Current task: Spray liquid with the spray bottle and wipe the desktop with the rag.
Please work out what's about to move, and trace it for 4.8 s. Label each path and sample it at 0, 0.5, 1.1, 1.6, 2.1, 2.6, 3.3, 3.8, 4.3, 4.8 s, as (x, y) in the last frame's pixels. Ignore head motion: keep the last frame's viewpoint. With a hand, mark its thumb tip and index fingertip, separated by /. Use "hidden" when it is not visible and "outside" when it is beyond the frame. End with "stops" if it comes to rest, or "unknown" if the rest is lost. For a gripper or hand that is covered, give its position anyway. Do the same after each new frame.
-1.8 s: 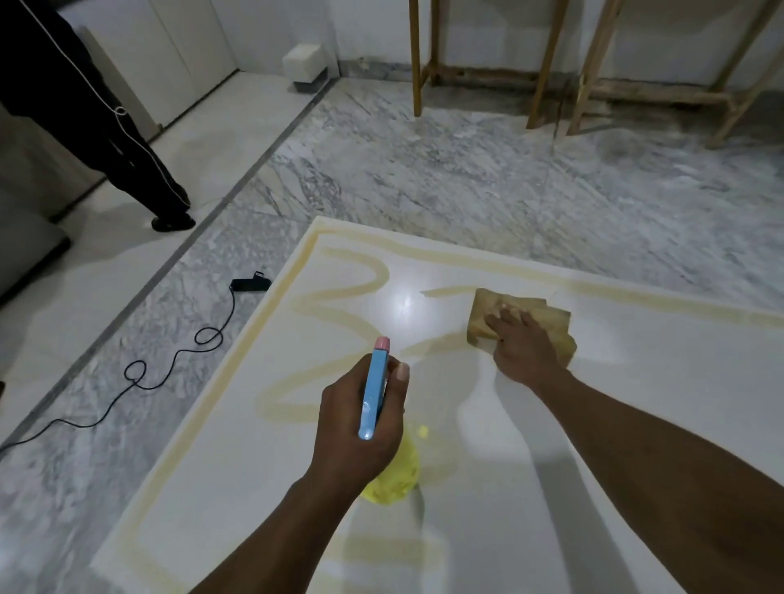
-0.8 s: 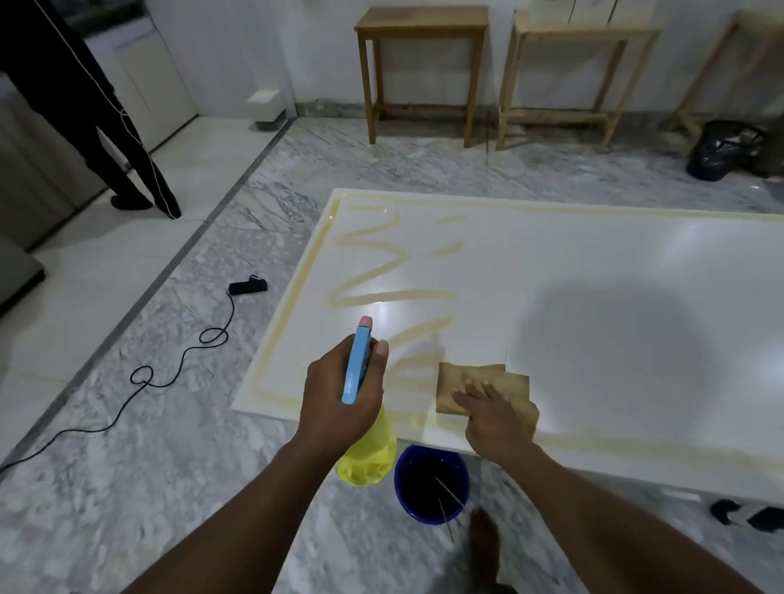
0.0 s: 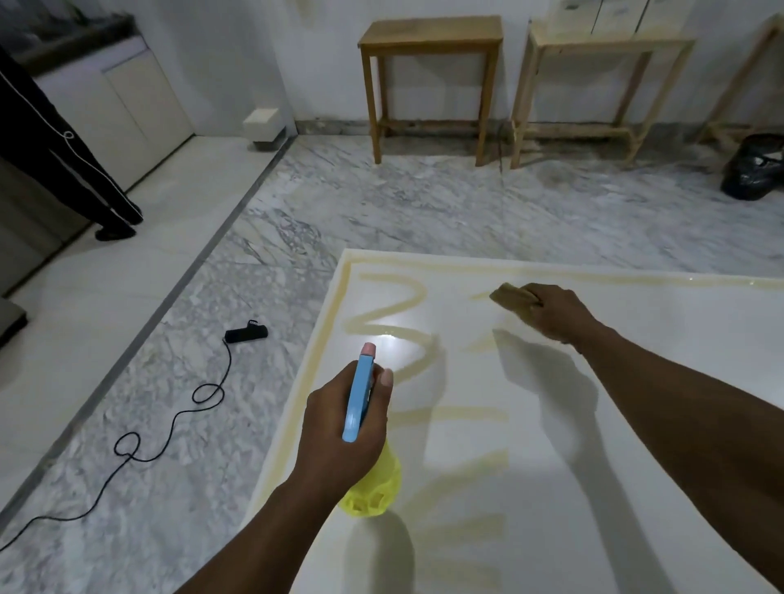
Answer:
yellow spray bottle with blue trigger head: (366, 445) (393, 371) (367, 452) outside outside (321, 423) (328, 417) outside outside (255, 424)
folded brown rag: (524, 306) (502, 289) (513, 373) (517, 566) (506, 540) (441, 272) (448, 335) (456, 478) outside (427, 338)
left hand: (384, 371)/(377, 396) (405, 318)/(404, 333) (385, 380)/(380, 405) outside (372, 490)/(366, 510) (337, 354)/(335, 377) (343, 353)/(341, 374) (305, 500)/(302, 526) outside (280, 349)/(280, 374)
right hand: (532, 309)/(518, 306) (487, 300)/(484, 291) (509, 390)/(488, 369) outside/(482, 556) (518, 506)/(505, 511) (461, 281)/(440, 269) (444, 357)/(422, 345) (455, 518)/(425, 473) (444, 571)/(443, 561) (427, 321)/(410, 323)

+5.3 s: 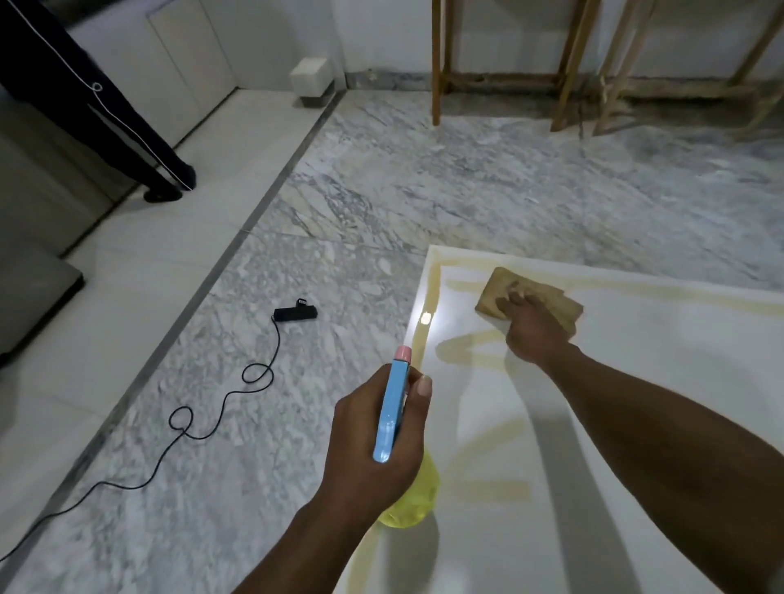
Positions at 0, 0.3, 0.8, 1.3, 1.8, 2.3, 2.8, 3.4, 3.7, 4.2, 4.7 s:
yellow spray bottle with blue trigger head: (401, 456) (403, 469) outside outside (350, 580) (359, 441) (332, 516) outside outside outside (297, 514)
folded brown rag: (528, 304) (522, 333) (528, 532) outside (531, 437) (485, 292) (486, 378) outside outside (501, 445) (480, 396)
left hand: (424, 377)/(419, 398) (426, 388)/(421, 410) outside outside (385, 469)/(375, 500) (382, 367)/(380, 388) (362, 428)/(357, 454) outside outside (290, 556)/(286, 578) (336, 431)/(331, 448)
right hand: (521, 327)/(500, 304) (517, 360)/(494, 339) (541, 586)/(493, 533) outside (530, 409)/(512, 409) (479, 317)/(465, 287) (495, 408)/(464, 383) outside outside (504, 429)/(492, 424) (479, 435)/(454, 403)

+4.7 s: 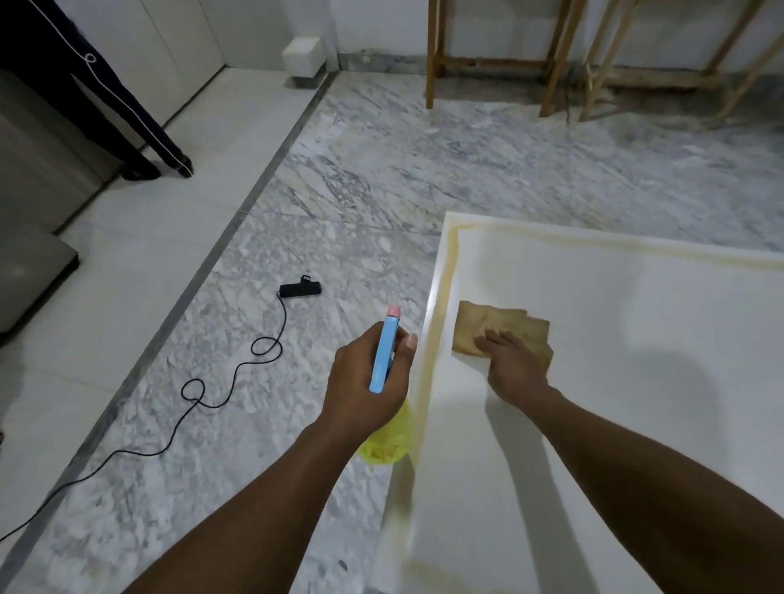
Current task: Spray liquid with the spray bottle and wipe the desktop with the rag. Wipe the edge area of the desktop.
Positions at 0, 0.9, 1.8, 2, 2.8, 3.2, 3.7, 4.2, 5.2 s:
yellow spray bottle with blue trigger head: (382, 398) (201, 585) (325, 385) (342, 356) (327, 250) (324, 229) (357, 200) (364, 211) (328, 283)
folded brown rag: (501, 334) (435, 558) (465, 325) (466, 322) (422, 256) (429, 278) (473, 190) (465, 228) (445, 301)
left hand: (411, 334)/(404, 351) (270, 510)/(254, 514) (406, 369)/(380, 358) (412, 343)/(390, 338) (390, 251)/(369, 239) (375, 219)/(360, 216) (402, 184)/(389, 186) (405, 198)/(392, 201) (374, 277)/(362, 275)
right hand: (501, 366)/(478, 342) (453, 523)/(444, 520) (537, 286)/(464, 289) (524, 292)/(466, 291) (467, 239)/(431, 239) (445, 249)/(437, 263) (461, 188)/(480, 186) (442, 227)/(462, 210) (421, 304)/(442, 281)

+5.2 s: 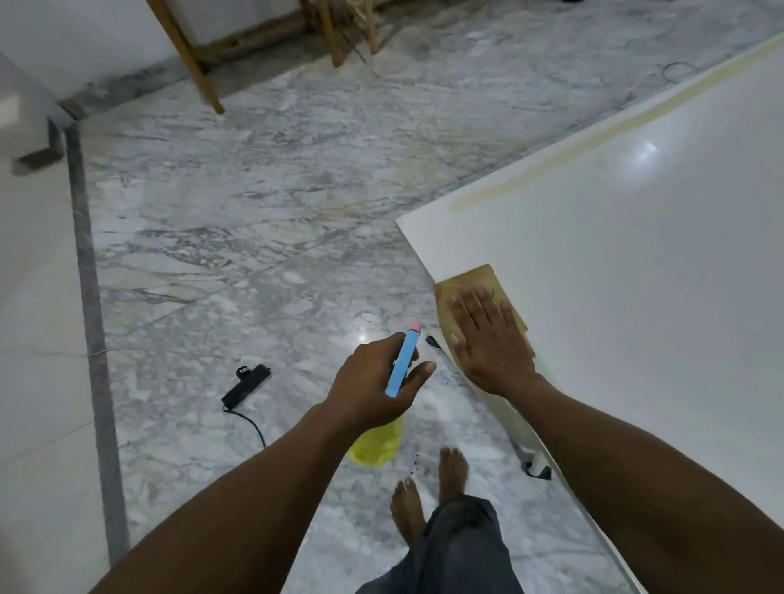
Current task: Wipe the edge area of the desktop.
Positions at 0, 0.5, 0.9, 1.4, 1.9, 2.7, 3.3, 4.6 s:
yellow spray bottle with blue trigger head: (383, 405) (440, 465) (520, 591) outside outside (452, 579) (324, 433) (320, 389)
folded brown rag: (480, 316) (526, 379) (592, 468) (669, 573) outside (587, 497) (438, 294) (443, 272)
left hand: (433, 359)/(409, 365) (492, 417)/(470, 417) (572, 528)/(538, 521) outside outside (534, 530)/(500, 513) (386, 376)/(358, 380) (366, 344)/(347, 346)
right hand: (459, 336)/(460, 298) (500, 404)/(501, 359) (565, 500)/(561, 448) outside/(642, 563) outside (632, 456)/(576, 452) (460, 249)/(432, 268) (432, 308)/(421, 266)

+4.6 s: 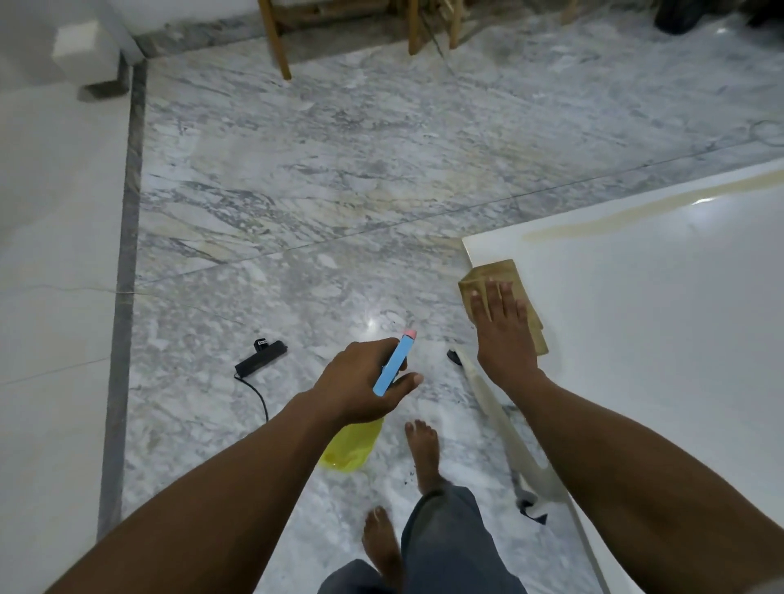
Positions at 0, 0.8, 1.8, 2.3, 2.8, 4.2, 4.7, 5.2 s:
yellow spray bottle with blue trigger head: (364, 410) outside outside outside outside outside outside outside
folded brown rag: (502, 307) (594, 521) outside outside outside outside outside outside
left hand: (420, 374)/(398, 371) (519, 592)/(487, 568) outside outside outside outside outside outside
right hand: (483, 341)/(480, 295) (581, 547)/(569, 493) outside outside outside outside outside outside

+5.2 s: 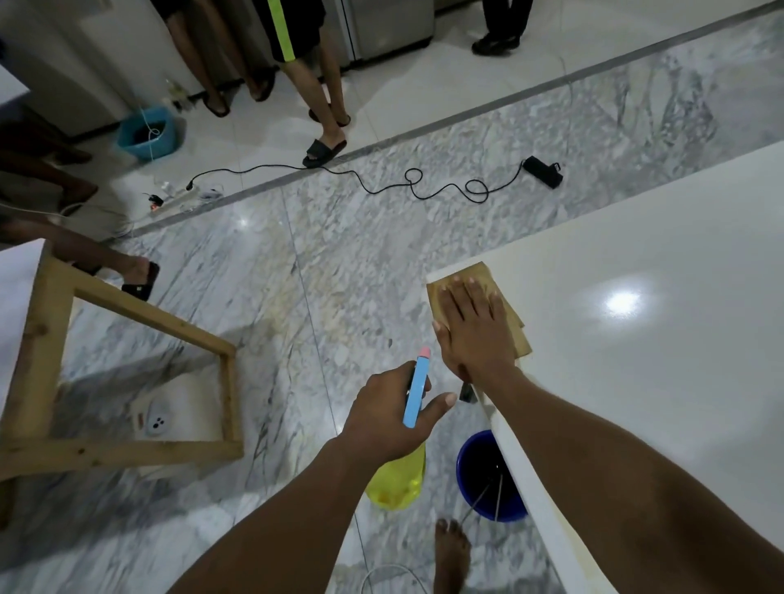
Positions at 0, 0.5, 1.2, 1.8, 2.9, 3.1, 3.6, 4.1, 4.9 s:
yellow spray bottle with blue trigger head: (402, 441) (403, 534) outside outside hidden hidden hidden hidden hidden
folded brown rag: (478, 316) (530, 418) outside outside outside outside hidden hidden hidden
left hand: (453, 390)/(422, 392) (467, 487)/(433, 477) outside outside unknown
right hand: (442, 323)/(451, 293) (489, 426)/(498, 382) outside/(573, 564) outside outside outside outside unknown

